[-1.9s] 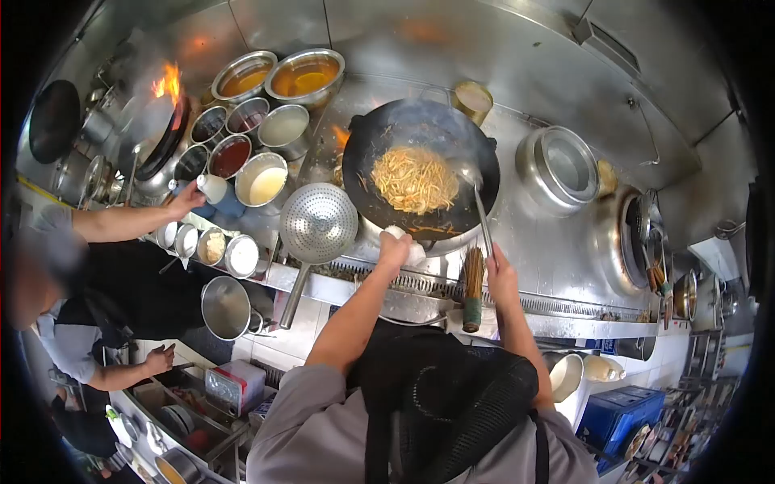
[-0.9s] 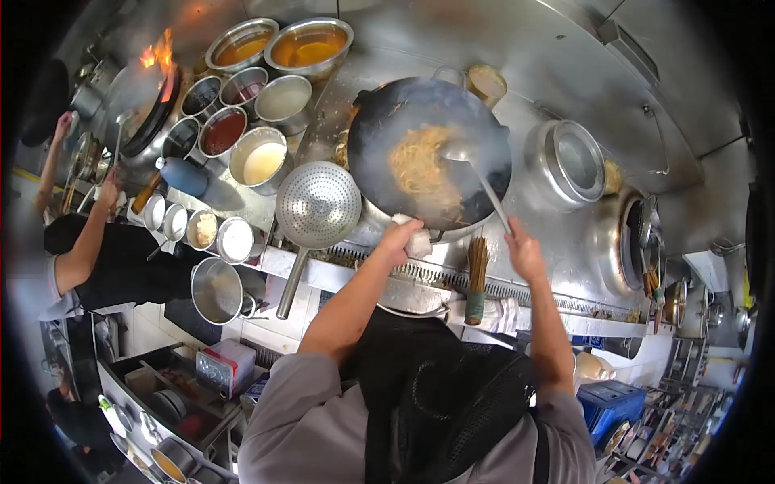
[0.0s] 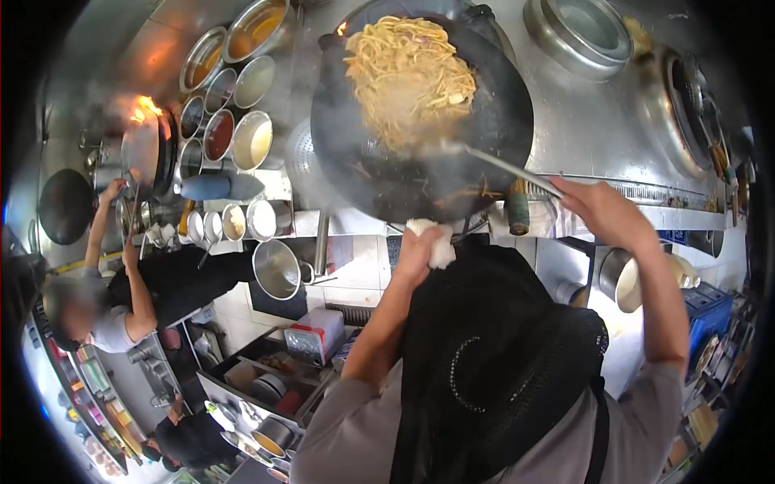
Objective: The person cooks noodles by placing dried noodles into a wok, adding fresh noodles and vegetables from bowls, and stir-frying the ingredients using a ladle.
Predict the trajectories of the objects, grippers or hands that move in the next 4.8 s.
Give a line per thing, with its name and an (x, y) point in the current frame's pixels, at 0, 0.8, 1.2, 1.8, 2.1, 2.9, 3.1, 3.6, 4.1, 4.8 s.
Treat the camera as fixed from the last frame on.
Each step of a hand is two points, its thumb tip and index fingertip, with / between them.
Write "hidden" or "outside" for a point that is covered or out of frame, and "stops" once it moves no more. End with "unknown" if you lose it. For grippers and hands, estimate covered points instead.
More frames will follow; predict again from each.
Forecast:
black wok: (421, 119) (425, 63) (438, 67) (445, 90) (449, 87) (454, 85) (453, 85) (462, 86) (462, 84) (470, 87)
steel ladle with wooden handle: (503, 166) (536, 128) (577, 145) (564, 152) stops
small white cloth: (435, 242) (423, 156) (426, 159) (418, 156) (414, 155) (415, 155) (414, 155) (411, 148) (409, 145) (407, 138)
stir-fried noodles: (409, 79) (419, 79) (435, 79) (444, 99) (448, 98) (451, 99) (451, 100) (457, 100) (455, 98) (462, 96)
left hand: (435, 216)/(434, 207) (422, 135)/(425, 135) (424, 136)/(430, 138) (411, 134)/(423, 134) (408, 133)/(423, 132) (408, 132)/(423, 135) (408, 133)/(423, 134) (407, 125)/(427, 131) (407, 125)/(423, 131) (414, 130)/(421, 126)
right hand: (561, 186)/(552, 165) (570, 198)/(572, 179) (587, 203)/(592, 192) (524, 228)/(511, 226) (521, 225)/(511, 224) stops

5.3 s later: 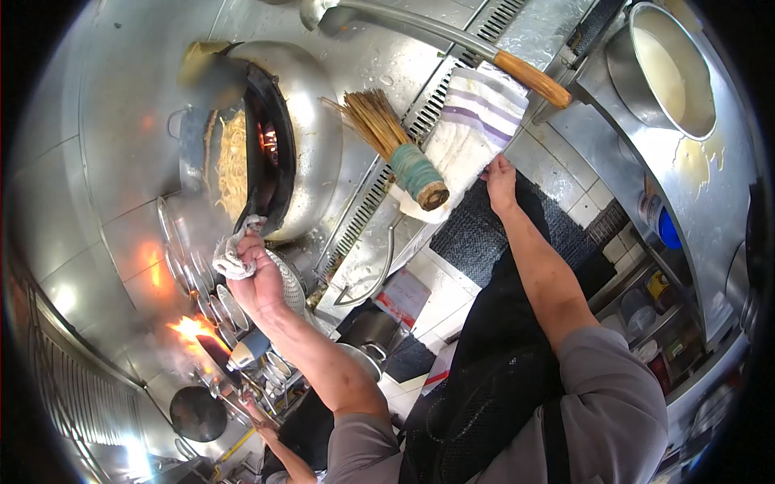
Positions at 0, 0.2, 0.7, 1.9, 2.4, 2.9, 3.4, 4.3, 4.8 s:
black wok: (228, 150) (227, 150) (227, 150) (216, 167) (202, 183) (214, 181) (219, 223) (211, 210) (217, 210)
steel ladle with wooden handle: (442, 30) (442, 30) (442, 30) (442, 30) (404, 1) (281, 146) (309, 149) (283, 132) (291, 143)
small white cloth: (235, 253) (234, 254) (236, 253) (285, 239) (278, 236) (289, 225) (325, 290) (303, 261) (320, 270)
stir-fried noodles: (232, 163) (232, 163) (232, 164) (231, 179) (213, 193) (203, 218) (197, 247) (200, 239) (181, 235)
left hand: (225, 245)/(242, 224) (225, 245)/(241, 225) (226, 245)/(245, 223) (263, 228)/(272, 225) (253, 228)/(262, 219) (271, 216)/(273, 208) (294, 268)/(288, 255) (279, 251)/(283, 241) (294, 261)/(298, 250)
right hand: (491, 146)/(477, 153) (491, 146)/(478, 151) (490, 146)/(478, 149) (481, 185)/(479, 160) (437, 34)/(421, 3) (273, 196)/(250, 178) (250, 188)/(228, 175) (260, 174)/(234, 158) (246, 178)/(226, 166)

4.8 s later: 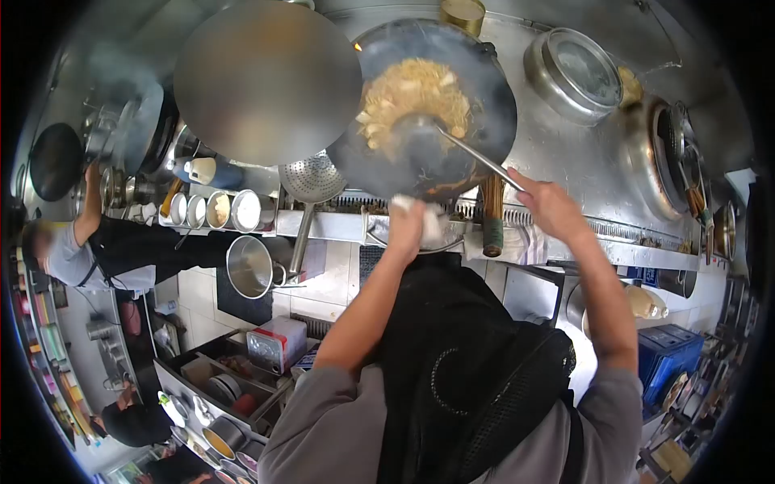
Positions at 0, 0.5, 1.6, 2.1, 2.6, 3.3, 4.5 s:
black wok: (421, 119) (415, 140) (416, 126) (416, 90) stops
steel ladle with wooden handle: (472, 154) (501, 207) (474, 160) (504, 147) (422, 103) (474, 149) (513, 137)
small white cloth: (423, 220) (413, 249) (418, 246) (416, 171) (395, 178) (353, 213) (346, 221)
stir-fried noodles: (414, 104) (409, 131) (410, 93) (406, 101) (408, 103) (396, 93) (401, 101)
left hand: (419, 200)/(419, 196) (415, 220)/(419, 213) (418, 223)/(415, 211) (414, 153)/(412, 152) (378, 152)/(387, 157) (351, 206)/(345, 192) (344, 235)/(326, 211)
right hand: (525, 197)/(516, 172) (567, 241)/(550, 212) (517, 212)/(512, 185) (527, 211)/(531, 190) (455, 129)/(450, 107) (532, 198)/(528, 175) (532, 195)/(538, 178)

